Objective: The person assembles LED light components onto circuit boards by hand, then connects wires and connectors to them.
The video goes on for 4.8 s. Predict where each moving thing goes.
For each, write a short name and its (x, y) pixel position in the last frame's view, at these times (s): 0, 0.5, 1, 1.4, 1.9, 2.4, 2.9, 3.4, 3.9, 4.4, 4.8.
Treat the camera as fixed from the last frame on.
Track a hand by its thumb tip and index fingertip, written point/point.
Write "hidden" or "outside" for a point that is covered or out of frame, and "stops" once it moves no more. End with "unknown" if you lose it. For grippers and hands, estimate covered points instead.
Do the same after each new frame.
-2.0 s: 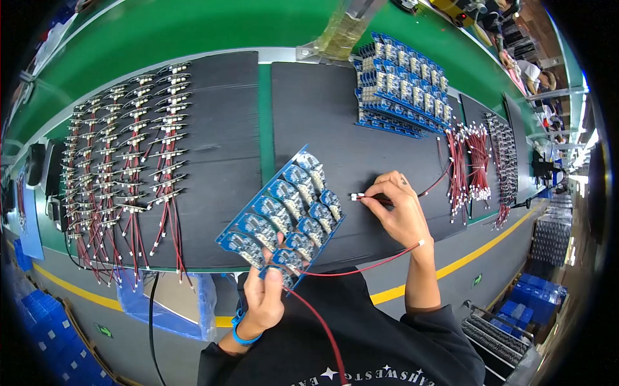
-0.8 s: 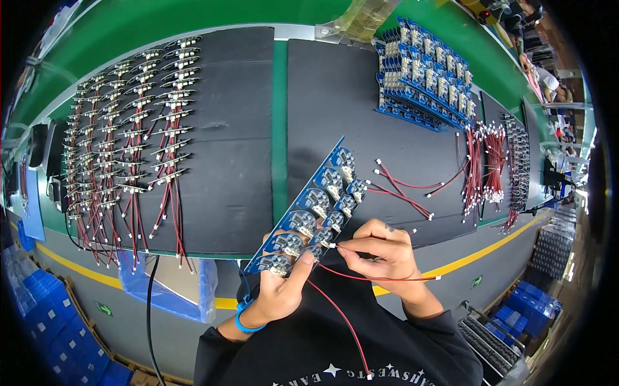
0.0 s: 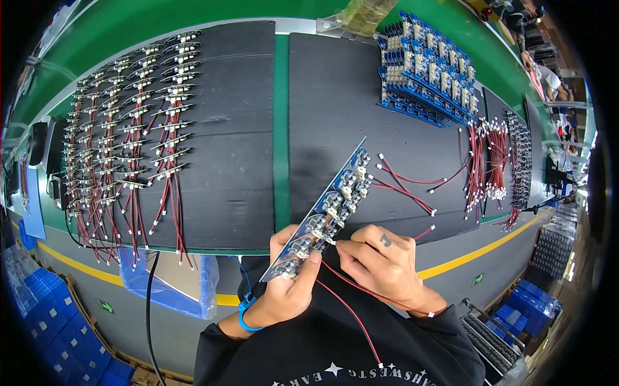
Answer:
blue circuit board panel: (324, 212) (328, 217) (331, 219) (312, 213) (315, 212) (321, 215) (323, 217) (333, 222) (320, 215) (321, 214) (318, 211)
red wire with white connectors: (382, 251) (396, 249) (384, 248) (372, 255) (370, 255) (365, 260) (364, 260) (346, 250) (366, 259) (375, 258) (362, 271)
red wire with white connectors: (401, 192) (401, 192) (401, 192) (399, 194) (398, 216) (389, 234) (387, 236) (387, 239) (383, 234) (382, 238) (367, 234)
red wire with white connectors: hidden hidden hidden hidden (405, 189) (405, 189) (405, 189) (405, 189) (405, 189) (409, 194) (398, 216)
left hand: (318, 257)/(314, 233) (317, 254)/(316, 231) (318, 254)/(318, 232) (307, 250)/(311, 236) (313, 249)/(317, 233) (318, 252)/(319, 235) (319, 253)/(318, 236) (329, 251)/(327, 228) (318, 244)/(314, 225) (321, 248)/(316, 230) (320, 256)/(313, 235)
right hand: (348, 250)/(348, 245) (349, 257)/(345, 246) (340, 257)/(339, 246) (387, 193)/(389, 185) (370, 218)/(374, 213) (355, 235)/(351, 222) (356, 232)/(357, 228) (356, 237)/(358, 230) (359, 229)/(358, 224) (389, 192)/(395, 185) (365, 218)/(364, 212)

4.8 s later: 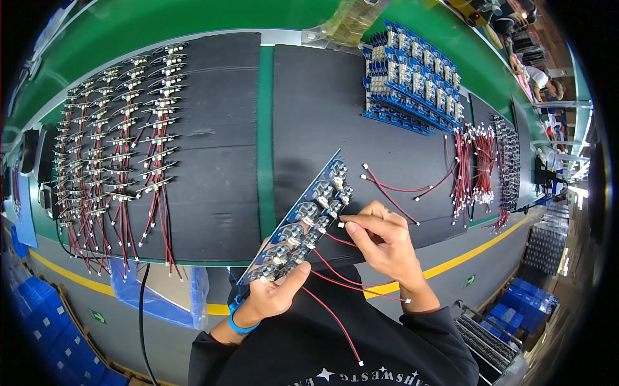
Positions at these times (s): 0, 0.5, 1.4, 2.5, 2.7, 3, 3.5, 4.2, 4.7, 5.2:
red wire with white connectors: (348, 280) (346, 282) (356, 277) (367, 278) (367, 278) (367, 277) (366, 277) (370, 278) (382, 253) (386, 262)
red wire with white connectors: (352, 244) (342, 240) (344, 239) (371, 234) (379, 240) (379, 239) (371, 238) (361, 235) (377, 230) (394, 225)
red wire with white connectors: (382, 226) (384, 226) (385, 228) (388, 230) (390, 232) (384, 235) (375, 234) (361, 224) (379, 220) (397, 217)
red wire with white connectors: (389, 198) (389, 198) (389, 198) (394, 191) (408, 202) (401, 212) (400, 213) (417, 203) (408, 185) (395, 197)
left hand: (306, 266)/(299, 246) (307, 260)/(302, 237) (312, 273)/(314, 224) (298, 271)/(307, 245) (307, 267)/(309, 262) (299, 271)/(309, 243) (302, 271)/(310, 247) (307, 269)/(316, 264) (297, 272)/(302, 215) (300, 260)/(304, 216)
right hand: (350, 228)/(349, 222) (351, 227)/(352, 217) (356, 228)/(357, 222) (375, 182)/(380, 175) (384, 190)/(390, 185) (370, 209)/(368, 201) (366, 209)/(368, 204) (376, 215)/(375, 205) (362, 199)/(364, 194) (390, 179)/(389, 175)

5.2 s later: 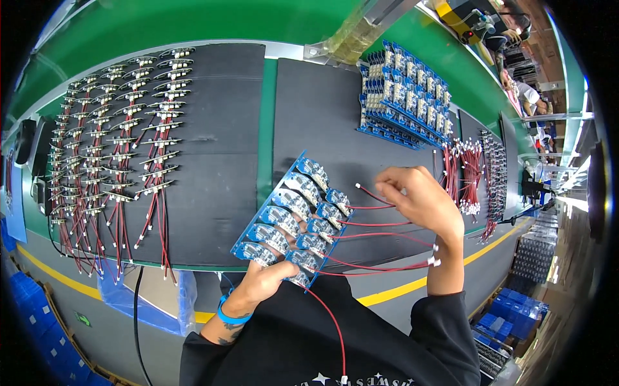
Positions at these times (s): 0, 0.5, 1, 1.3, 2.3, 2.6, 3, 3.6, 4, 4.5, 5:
blue circuit board panel: (295, 220) (302, 218) (314, 219) (321, 223) (337, 228) (324, 222) (315, 212) (326, 215) (327, 217) (335, 219) (321, 216)
red wire with white connectors: (377, 268) (362, 278) hidden hidden hidden hidden hidden hidden hidden hidden hidden
red wire with white connectors: (385, 234) (369, 247) hidden hidden hidden hidden hidden hidden hidden hidden hidden
red wire with white connectors: (389, 225) (375, 235) hidden hidden (367, 259) (382, 243) (388, 248) hidden hidden hidden (384, 250)
red wire with white connectors: (387, 207) (376, 221) (371, 235) (368, 239) (387, 244) (392, 237) (398, 241) (379, 222) (376, 223) (380, 228) (395, 239)
red wire with white connectors: (385, 201) (399, 205) (341, 274) (345, 281) (350, 297) (334, 291) (333, 311) (341, 309) (342, 309) (348, 314) (335, 316)
red wire with white connectors: (431, 192) (431, 192) (431, 192) (431, 192) (431, 192) (431, 192) (430, 201) (368, 268) (359, 267) (358, 273) (341, 304)
left hand: (294, 266)/(299, 224) (299, 260)/(284, 207) (314, 258)/(292, 206) (324, 269)/(298, 207) (325, 267)/(324, 226) (321, 258)/(310, 218) (314, 247)/(296, 208) (318, 245)/(313, 212) (321, 248)/(319, 214) (325, 255)/(323, 215) (316, 246)/(306, 212)
right hand: (382, 190)/(381, 186) (376, 208)/(379, 203) (310, 274)/(304, 262) (312, 284)/(309, 271) (311, 292)/(319, 286) (336, 277)/(331, 268) (412, 214)/(416, 207) (335, 262)/(331, 254) (325, 258)/(325, 253) (324, 269)/(327, 260) (429, 164)/(429, 162)

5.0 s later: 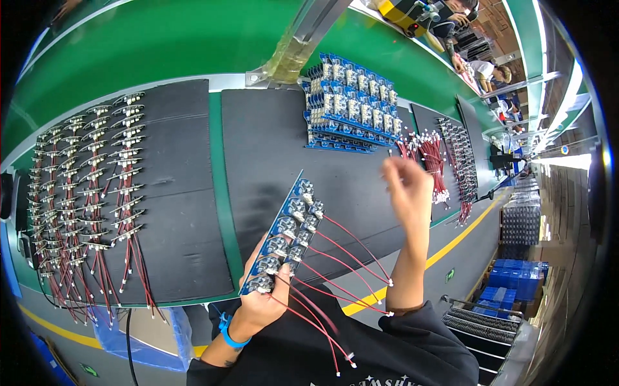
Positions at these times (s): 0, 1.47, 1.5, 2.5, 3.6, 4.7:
blue circuit board panel: (285, 236) (291, 238) (291, 238) (298, 239) (293, 241) (291, 240)
red wire with white connectors: hidden (341, 248) (341, 248) (380, 252) (359, 286) (361, 280)
red wire with white connectors: hidden hidden hidden hidden (409, 179) (394, 205)
red wire with white connectors: hidden hidden hidden hidden (411, 181) (360, 199)
left hand: (287, 265)/(270, 235) (290, 263)/(281, 235) (290, 263)/(281, 235) (294, 267)/(288, 234) (292, 268)/(279, 242) (291, 268)/(278, 242)
right hand: (386, 166)/(387, 163) (310, 263)/(312, 256) (311, 262)/(312, 255) (327, 265)/(316, 256) (403, 154)/(406, 154) (367, 199)/(366, 192)

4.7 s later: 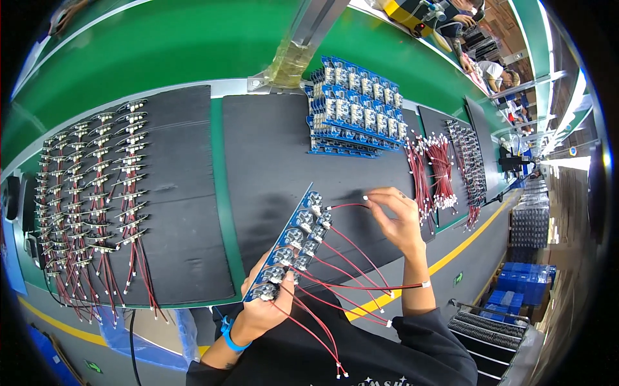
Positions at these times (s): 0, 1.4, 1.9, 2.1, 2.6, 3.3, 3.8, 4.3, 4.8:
blue circuit board panel: (290, 246) (297, 249) (297, 249) (297, 249) (300, 251) (305, 254) (292, 249) stops
red wire with white connectors: (314, 335) (323, 334) (323, 334) (324, 334) (330, 331) (334, 327) (325, 331) stops
red wire with white connectors: (360, 288) (363, 293) (364, 291) (366, 293) (370, 305) (370, 310) (356, 304) stops
red wire with white connectors: (397, 210) (346, 268) (346, 269) (347, 271) (345, 270) (344, 275) (349, 289) (353, 288) (356, 292)
red wire with white connectors: (362, 205) (359, 207) (359, 207) (359, 207) (359, 207) (359, 207) (358, 205) (374, 226) (357, 248)
left hand: (290, 274)/(277, 249) (294, 278)/(287, 251) (294, 277)/(288, 250) (295, 278)/(288, 250) (298, 277)/(294, 255) (304, 277)/(302, 256) (292, 275)/(281, 250) stops
right hand: (369, 203)/(368, 197) (318, 260)/(322, 251) (320, 254)/(323, 252) (317, 254)/(323, 248) (314, 254)/(324, 254) (319, 262)/(323, 256) (353, 195)/(353, 189) (351, 225)/(349, 215) (325, 236)/(328, 238)

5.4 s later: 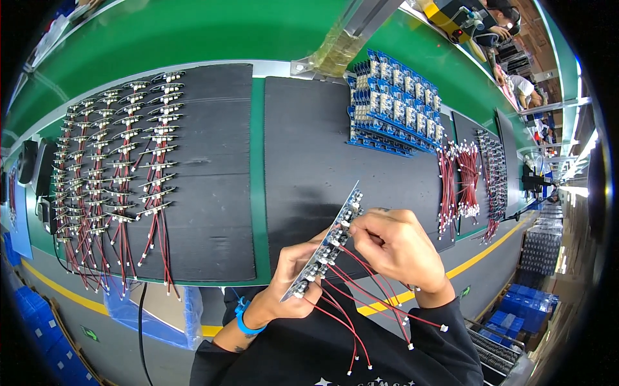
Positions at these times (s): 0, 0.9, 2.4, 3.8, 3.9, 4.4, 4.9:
blue circuit board panel: (326, 243) (319, 244) (316, 235) (320, 238) (320, 241) (324, 250) (330, 264)
red wire with white connectors: (348, 326) (351, 330) (345, 328) (352, 328) (361, 333) hidden hidden
red wire with white connectors: (389, 246) (390, 254) (389, 252) (389, 262) (389, 263) (395, 258) hidden
left hand: (316, 276)/(318, 247) (321, 284)/(306, 245) (317, 267)/(303, 220) (326, 276)/(316, 237) (328, 290)/(312, 239) (338, 309)/(310, 231) (352, 326)/(326, 247)
right hand: (360, 238)/(362, 235) (354, 238)/(354, 234) (369, 215)/(370, 205) (360, 206)/(363, 206) (358, 208)/(358, 207) (348, 209)/(352, 209) (357, 222)/(358, 219)

